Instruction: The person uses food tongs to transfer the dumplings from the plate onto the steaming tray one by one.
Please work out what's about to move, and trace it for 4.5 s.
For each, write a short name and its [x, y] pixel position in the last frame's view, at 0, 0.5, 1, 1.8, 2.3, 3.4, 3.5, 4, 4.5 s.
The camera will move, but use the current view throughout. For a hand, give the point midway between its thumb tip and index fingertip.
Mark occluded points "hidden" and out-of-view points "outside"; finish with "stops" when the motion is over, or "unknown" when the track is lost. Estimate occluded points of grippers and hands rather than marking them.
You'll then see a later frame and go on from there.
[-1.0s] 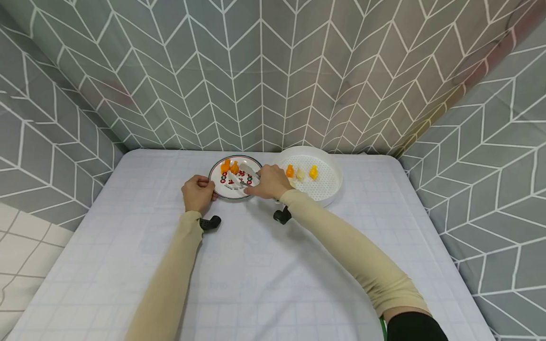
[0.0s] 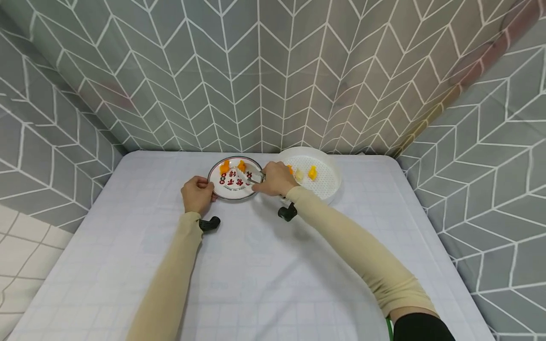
metal food tongs with white tips: [258, 178] [275, 170] [302, 173] [328, 191] [328, 193] [326, 192] [326, 193] [329, 176] [278, 169]
orange dumpling: [242, 167] [256, 160] [279, 162] [304, 178] [306, 183] [301, 188] stops
right hand: [255, 187] [270, 178] [297, 179] [325, 198] [326, 203] [324, 200] [325, 199] [322, 187] [270, 175]

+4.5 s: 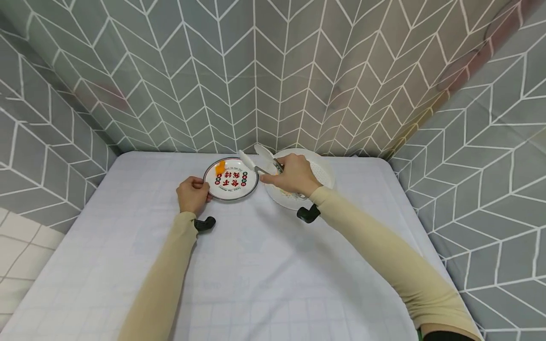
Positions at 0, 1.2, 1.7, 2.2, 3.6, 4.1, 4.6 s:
metal food tongs with white tips: [273, 170] [235, 181] [236, 180] [241, 180] [311, 167] [335, 183] [336, 192]
orange dumpling: [220, 168] [220, 168] [224, 167] [228, 167] [290, 152] [313, 170] [314, 181]
right hand: [265, 176] [230, 188] [231, 189] [236, 188] [306, 171] [331, 188] [334, 196]

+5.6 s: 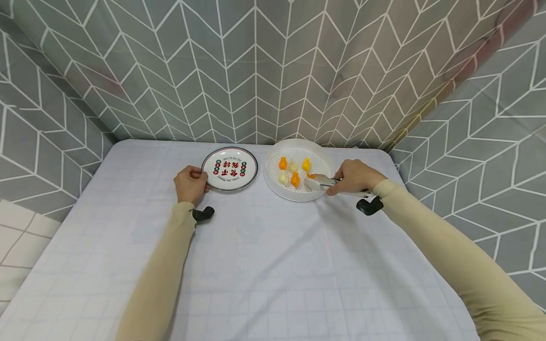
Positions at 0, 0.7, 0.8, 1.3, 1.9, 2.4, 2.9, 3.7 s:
metal food tongs with white tips: [334, 185] [331, 184] [331, 184] [337, 172] [285, 166] [242, 170] [235, 180] [238, 180]
right hand: [330, 190] [330, 191] [331, 191] [334, 180] [282, 169] [240, 170] [233, 179] [238, 177]

